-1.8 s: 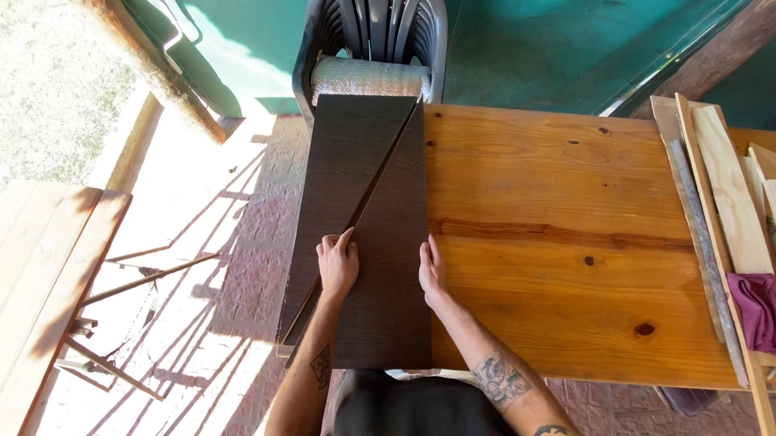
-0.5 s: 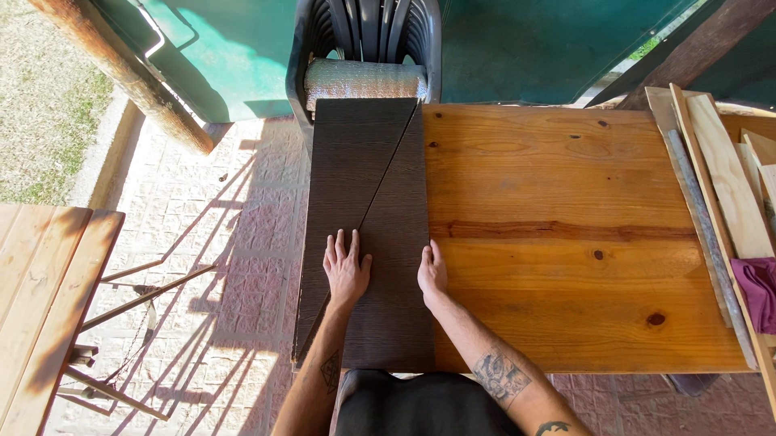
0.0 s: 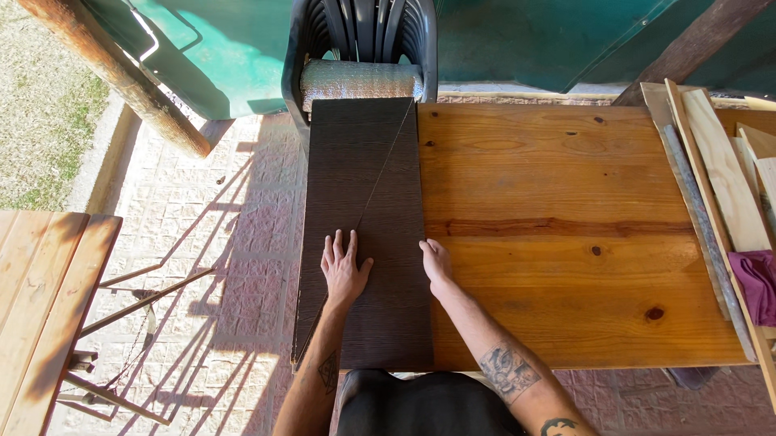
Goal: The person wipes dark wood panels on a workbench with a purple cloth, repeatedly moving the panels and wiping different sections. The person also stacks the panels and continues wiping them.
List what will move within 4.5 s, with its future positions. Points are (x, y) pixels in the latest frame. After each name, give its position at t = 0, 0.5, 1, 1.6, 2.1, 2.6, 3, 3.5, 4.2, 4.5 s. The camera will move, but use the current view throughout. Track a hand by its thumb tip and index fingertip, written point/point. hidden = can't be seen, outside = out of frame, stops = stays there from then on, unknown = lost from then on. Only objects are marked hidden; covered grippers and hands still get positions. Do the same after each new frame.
left hand: (373, 262)/(354, 231) (401, 274)/(374, 240) (400, 275)/(372, 239) (420, 314)/(416, 288) (514, 323)/(515, 305) (576, 313)/(577, 308) (567, 239)/(583, 223) (613, 265)/(604, 231) (585, 348)/(574, 358) (583, 345)/(573, 358)
right hand: (420, 239)/(426, 238) (422, 240)/(424, 242) (416, 249)/(422, 242) (432, 316)/(425, 305) (549, 315)/(534, 314) (610, 314)/(593, 315) (726, 241)/(686, 218) (650, 258)/(650, 230) (674, 335)/(681, 350) (741, 292)/(760, 281)

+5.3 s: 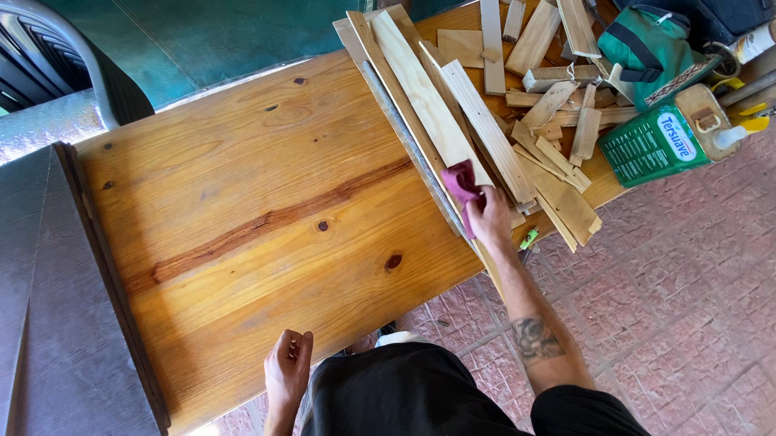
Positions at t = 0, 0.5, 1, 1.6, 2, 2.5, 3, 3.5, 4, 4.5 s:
purple cloth: (463, 188) (398, 270) (351, 283) (102, 396) (54, 387) (82, 402) outside (52, 362) (77, 311) (92, 304)
left hand: (308, 335)/(300, 355) (321, 326)/(314, 346) (277, 341)/(276, 357) outside/(68, 432) outside outside outside (59, 425)/(32, 407) (95, 400)/(46, 396) (96, 368)/(59, 356)
right hand: (471, 198)/(477, 190) (400, 270)/(392, 265) (335, 284)/(341, 260) (116, 409)/(93, 388) (77, 391)/(49, 389) (104, 402)/(71, 410) outside (81, 371)/(38, 370) (102, 322)/(70, 317) (117, 317)/(81, 309)

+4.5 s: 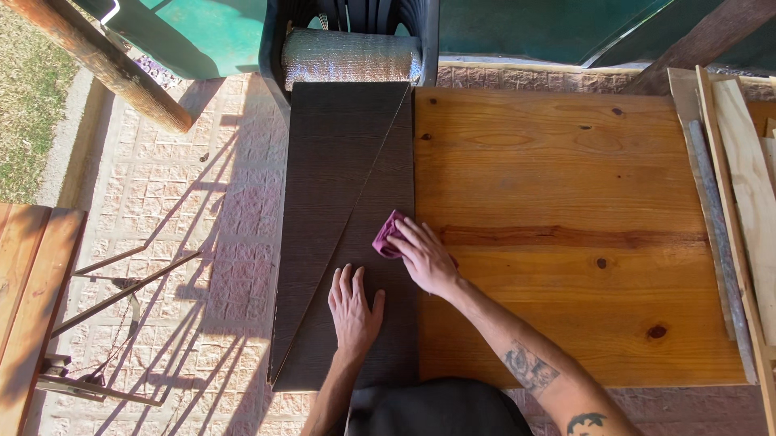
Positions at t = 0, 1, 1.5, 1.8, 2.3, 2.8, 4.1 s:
purple cloth: (390, 236) (368, 196) (394, 122) (388, 163) (393, 104) (386, 216) (346, 257)
left hand: (384, 295)/(363, 269) (411, 278)/(374, 230) (410, 277)/(373, 229) (410, 277)/(373, 231) (411, 277)/(373, 230) (409, 277)/(371, 231) (379, 320)/(338, 293)
right hand: (405, 257)/(387, 238) (388, 211)/(369, 194) (405, 142)/(393, 120) (404, 178)/(386, 162) (401, 119)/(392, 104) (401, 235)/(380, 215) (360, 278)/(343, 256)

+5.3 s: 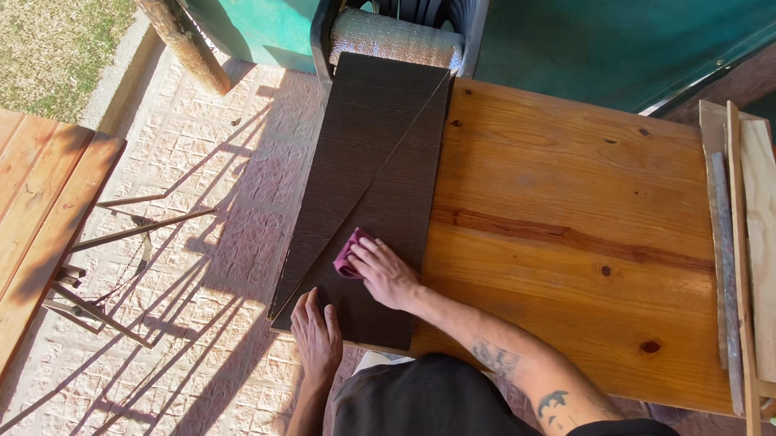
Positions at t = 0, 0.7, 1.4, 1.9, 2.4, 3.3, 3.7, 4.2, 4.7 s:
purple cloth: (352, 254) (363, 275) (367, 286) (360, 314) (348, 255) (404, 208) (401, 148) (434, 110) (435, 115)
left hand: (329, 307)/(315, 289) (316, 307)/(312, 289) (326, 300)/(325, 284) (337, 290)/(336, 276) (353, 270)/(348, 255) (387, 250)/(382, 231) (417, 250)/(394, 199) stops
right hand: (365, 277)/(350, 257) (375, 300)/(359, 279) (381, 309)/(363, 291) (374, 335)/(349, 321) (356, 292)/(336, 275) (419, 228)/(401, 212) (410, 171)/(398, 153) (444, 129)/(434, 114) (448, 131)/(434, 115)

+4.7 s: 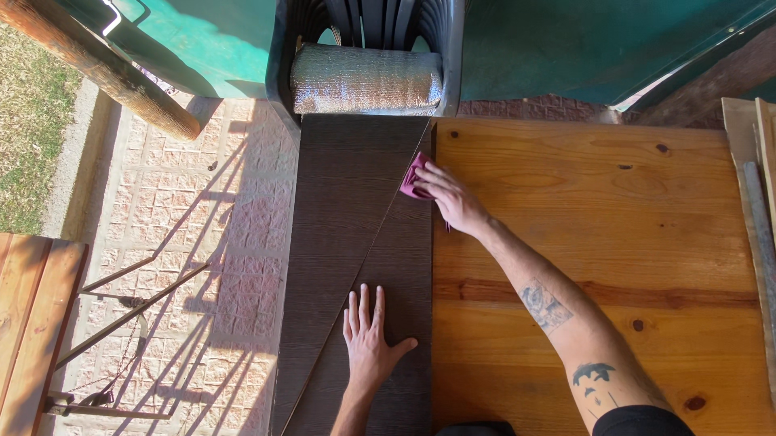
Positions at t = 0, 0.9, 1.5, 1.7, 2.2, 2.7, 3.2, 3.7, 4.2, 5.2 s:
purple cloth: (416, 178) (425, 158) (404, 237) (394, 211) (398, 281) (365, 344) (356, 325) (382, 391) (328, 413) outside
left hand: (417, 341)/(379, 289) (416, 341)/(379, 289) (416, 340)/(379, 290) (417, 339)/(381, 290) (409, 345)/(365, 311) (367, 385)/(340, 358) (343, 418)/(327, 390) (325, 425)/(313, 396) outside/(301, 411) (322, 426)/(316, 402)
right hand: (433, 193)/(414, 180) (445, 173)/(423, 161) (429, 245)/(403, 242) (412, 226)/(388, 216) (420, 295)/(393, 286) (382, 357)/(359, 349) (375, 339)/(350, 332) (402, 405)/(376, 400) outside outside

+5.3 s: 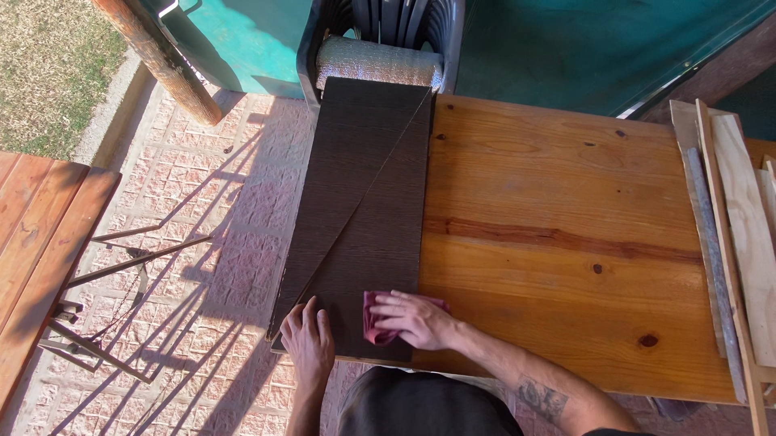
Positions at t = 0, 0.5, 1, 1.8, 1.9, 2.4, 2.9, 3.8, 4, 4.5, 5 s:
purple cloth: (382, 316) (366, 329) (350, 265) (375, 229) (388, 221) (383, 190) (392, 146) (417, 115) (418, 100) (397, 186) (374, 189)
left hand: (321, 313)/(315, 299) (335, 307)/(327, 289) (346, 287)/(336, 268) (375, 247)/(354, 224) (378, 246)/(366, 221) (413, 236)/(393, 210) (417, 237)/(394, 204) (416, 235)/(393, 202) (415, 235)/(393, 202) (414, 234)/(388, 203) (391, 269)/(375, 240)
right hand: (395, 331)/(375, 327) (356, 356)/(335, 354) (356, 297)/(338, 281) (390, 245)/(370, 239) (405, 237)/(382, 228) (397, 208)/(379, 196) (406, 161)/(388, 151) (430, 123)/(415, 118) (429, 113)/(415, 103) (411, 197)/(393, 189) (393, 202)/(367, 197)

